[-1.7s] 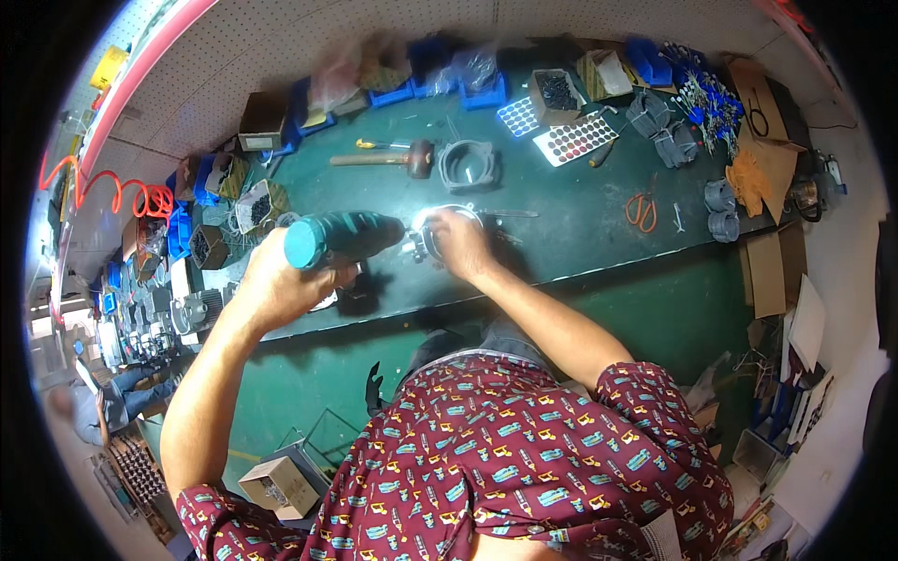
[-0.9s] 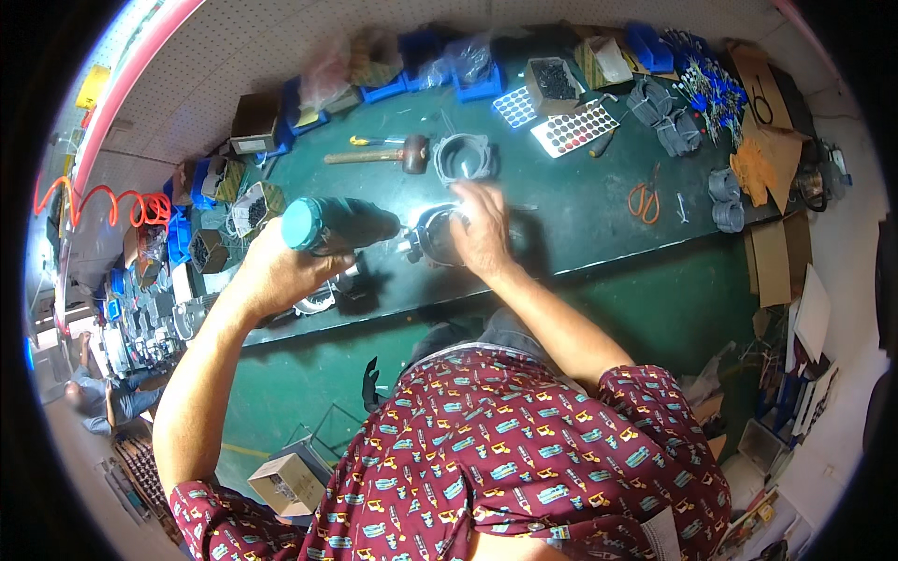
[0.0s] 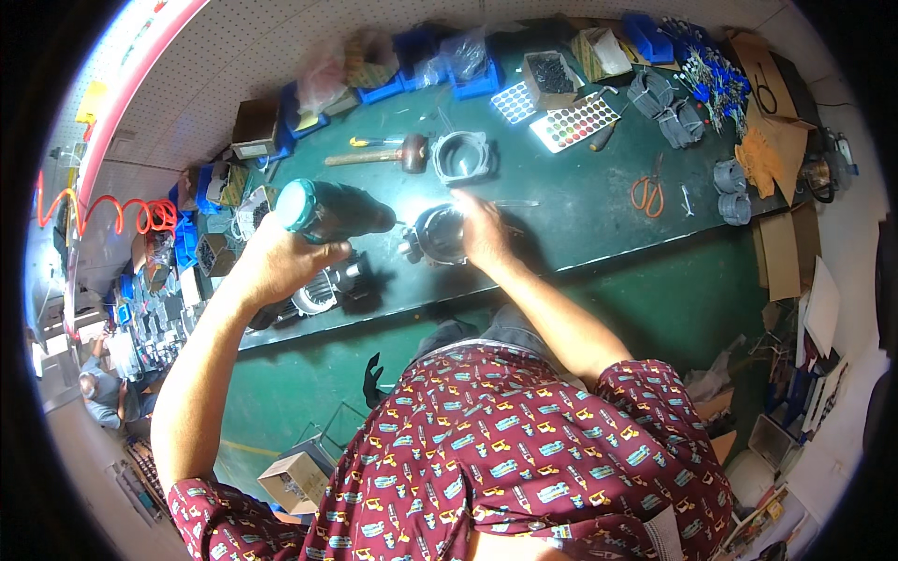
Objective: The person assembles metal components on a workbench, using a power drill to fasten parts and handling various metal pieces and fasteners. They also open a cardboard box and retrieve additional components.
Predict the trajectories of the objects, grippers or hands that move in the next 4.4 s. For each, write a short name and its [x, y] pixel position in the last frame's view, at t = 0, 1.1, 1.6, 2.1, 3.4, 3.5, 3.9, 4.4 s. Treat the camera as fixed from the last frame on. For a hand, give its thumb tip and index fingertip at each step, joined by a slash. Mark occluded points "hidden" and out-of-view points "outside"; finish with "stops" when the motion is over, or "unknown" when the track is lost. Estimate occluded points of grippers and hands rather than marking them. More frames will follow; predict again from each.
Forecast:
teal cordless drill: [331, 212] [356, 222] [354, 222] [356, 224] [276, 314] [291, 330] [314, 365] [290, 354]
finned metal motor housing with red wire: [443, 234] [439, 232] [438, 230] [441, 231] [447, 234] [447, 234] [463, 232] [474, 226]
left hand: [346, 254]/[336, 205] [354, 256]/[350, 233] [346, 260]/[344, 217] [346, 265]/[357, 232] [321, 332]/[310, 307] [327, 345]/[315, 323] [356, 371]/[347, 363] [330, 361]/[324, 344]
right hand: [470, 217]/[457, 192] [467, 213]/[450, 192] [464, 215]/[447, 193] [467, 213]/[452, 190] [460, 177]/[462, 173] [475, 170]/[474, 166] [473, 202]/[477, 192] [499, 230]/[504, 225]

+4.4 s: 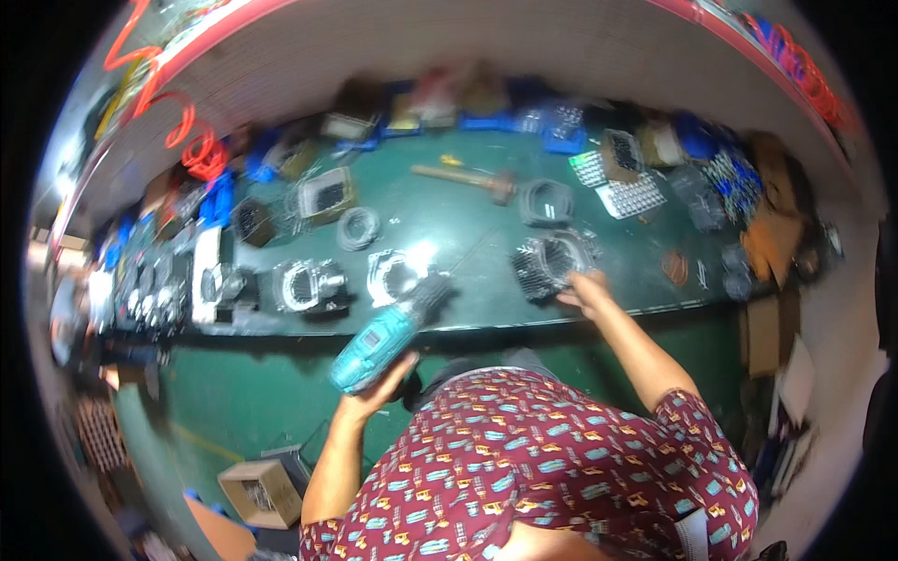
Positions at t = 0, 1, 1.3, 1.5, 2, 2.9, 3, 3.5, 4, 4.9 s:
teal cordless drill: [386, 341] [480, 183] [471, 198] [468, 202] [483, 205] [483, 205] [483, 205] [483, 205] hidden hidden
left hand: [414, 361]/[409, 342] [471, 203]/[457, 188] [461, 222]/[446, 200] [452, 226]/[441, 205] [494, 284]/[466, 266] [531, 282]/[515, 259] [513, 303]/[496, 277] [391, 459]/[384, 456] [320, 460]/[318, 456] [233, 475]/[235, 478]
right hand: [567, 274]/[567, 272] [618, 270]/[636, 258] [648, 275]/[662, 257] [660, 276]/[662, 261] [571, 277]/[570, 259] [583, 237]/[585, 222] [592, 223]/[596, 211] [439, 251]/[433, 247] [258, 363]/[259, 361] [207, 348]/[209, 345]

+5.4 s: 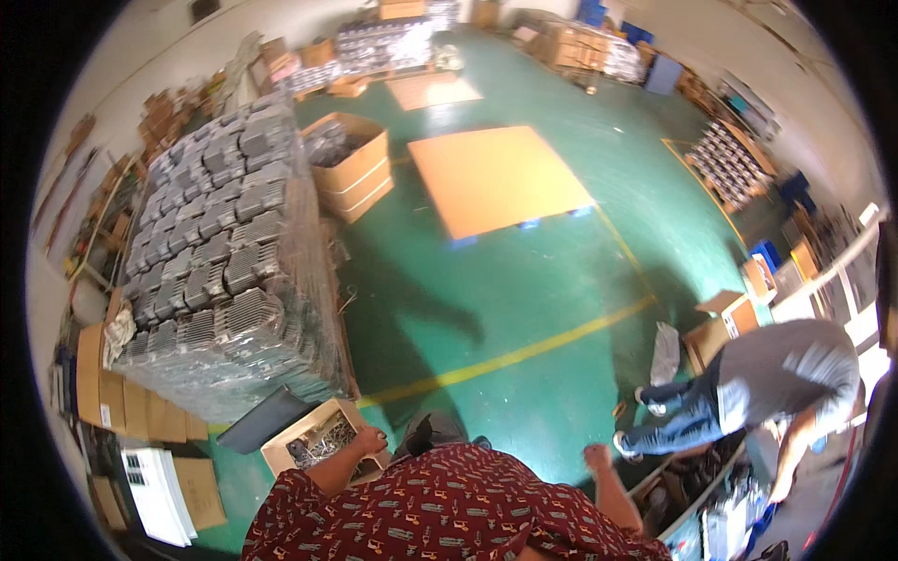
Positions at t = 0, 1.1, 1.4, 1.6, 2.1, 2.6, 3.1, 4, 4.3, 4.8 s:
finned metal motor housing: hidden [299, 149] [299, 149] [299, 149] [299, 149] [297, 154] [300, 155] [318, 209] [329, 237] [341, 324]
left hand: [386, 444]/[384, 441] [313, 135]/[306, 129] [264, 116]/[246, 112] [241, 119]/[222, 122] [240, 134]/[225, 138] [244, 122]/[229, 137] [245, 130]/[232, 128] [427, 261]/[428, 277] [434, 323]/[434, 339] [540, 400]/[543, 404]
right hand: [583, 450]/[582, 451] [479, 227]/[480, 230] [443, 164]/[444, 166] [431, 173]/[432, 175] [368, 161]/[372, 160] [302, 158]/[310, 159] [307, 161]/[312, 160] [345, 190]/[339, 190] [344, 237]/[337, 239] [350, 313]/[341, 315]

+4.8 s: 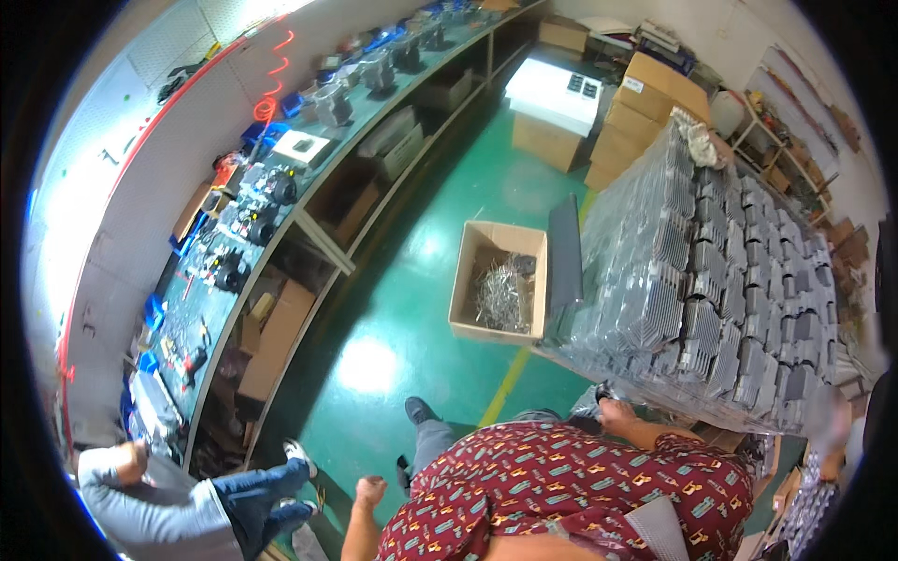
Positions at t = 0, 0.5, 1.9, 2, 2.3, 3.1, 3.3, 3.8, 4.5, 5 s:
finned metal motor housing: [595, 407] [446, 283] [467, 47] [469, 44] [467, 26] [452, 21] [451, 21] [452, 16] [455, 19] [458, 29]
left hand: [385, 481]/[381, 478] [397, 265]/[393, 259] [462, 59]/[469, 64] [463, 54]/[470, 58] [464, 31]/[464, 35] [452, 29]/[439, 41] [453, 30]/[441, 41] [454, 28]/[445, 35] [462, 24]/[449, 34] [463, 34]/[459, 40]
right hand: [599, 420]/[603, 410] [468, 308]/[482, 303] [509, 84]/[509, 85] [512, 77]/[512, 78] [528, 63]/[527, 66] [492, 30]/[492, 32] [471, 24]/[470, 28] [457, 24]/[454, 26] [462, 24]/[459, 25] [463, 25]/[462, 28]

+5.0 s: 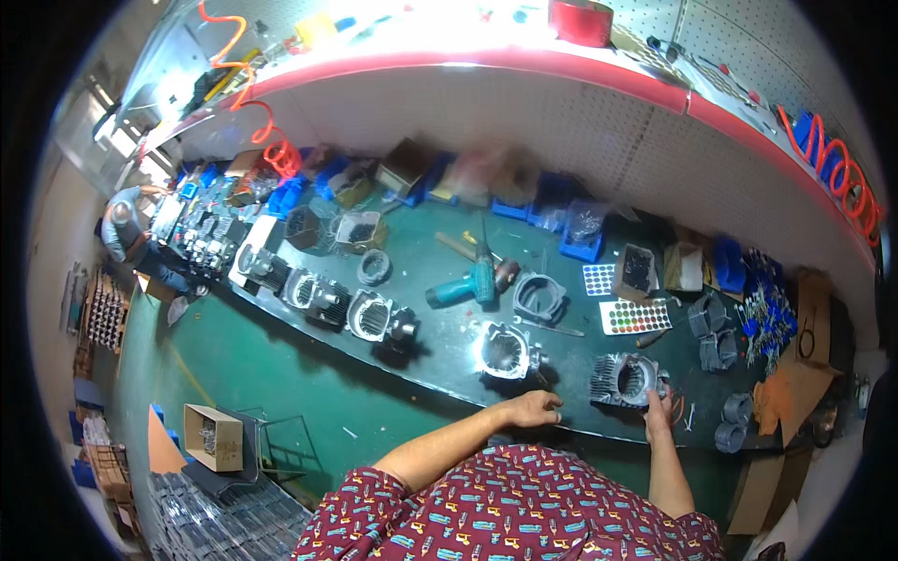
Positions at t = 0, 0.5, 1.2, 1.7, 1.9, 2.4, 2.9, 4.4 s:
finned metal motor housing: [627, 381] [622, 373] [608, 372] [608, 374] [606, 376] [611, 380] stops
left hand: [555, 419]/[555, 404] [428, 441]/[423, 438] [446, 463]/[439, 458] [437, 452]/[433, 452] [440, 444]/[437, 441] [439, 426]/[438, 422] [452, 447]/[447, 440] [321, 450]/[324, 448]
right hand: [647, 388]/[656, 378] [648, 381]/[653, 371] [629, 376]/[638, 368] [625, 383]/[636, 375] [628, 384]/[640, 375] [631, 386]/[640, 378] [639, 386]/[646, 375] [443, 265]/[452, 248]

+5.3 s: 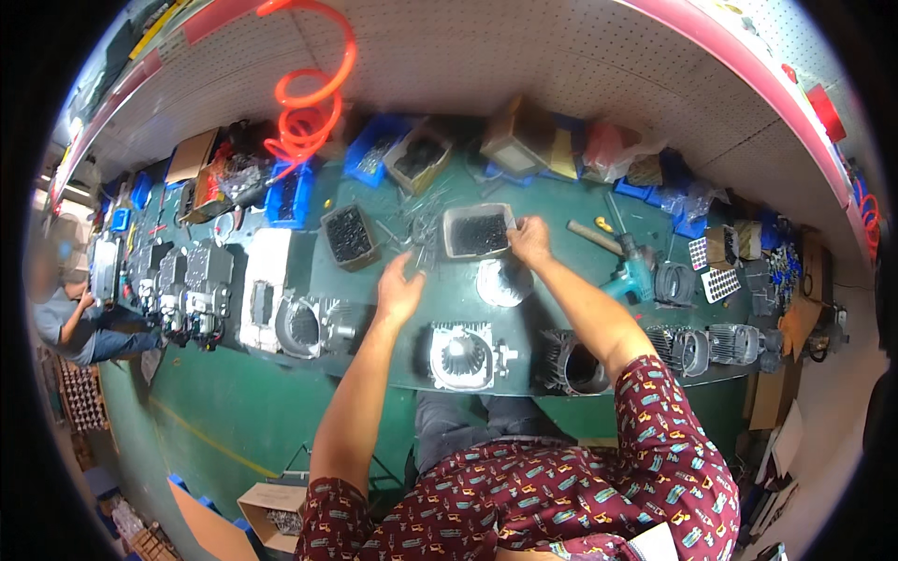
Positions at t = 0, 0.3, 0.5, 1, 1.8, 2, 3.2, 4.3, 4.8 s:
small white-lined box of black screws: [478, 231] [504, 225] [526, 222] [518, 216] stops
thin gray ring gasket: [427, 234] [427, 234] [427, 234] [415, 241] [434, 239] [446, 234] [429, 288] [308, 326] [311, 325]
left hand: [421, 275]/[408, 256] [437, 258]/[422, 239] [436, 257]/[424, 236] [405, 245]/[403, 224] [426, 250]/[419, 253] [429, 244]/[423, 246] [404, 304]/[398, 288] [296, 322]/[299, 307] [295, 320]/[299, 306]
right hand: [510, 232]/[513, 232] [539, 226]/[538, 231] [558, 228]/[564, 229] [477, 262]/[484, 244] [553, 354]/[551, 342] [555, 352]/[551, 341] [485, 315]/[483, 300] [353, 347]/[363, 328] [363, 348]/[372, 331]

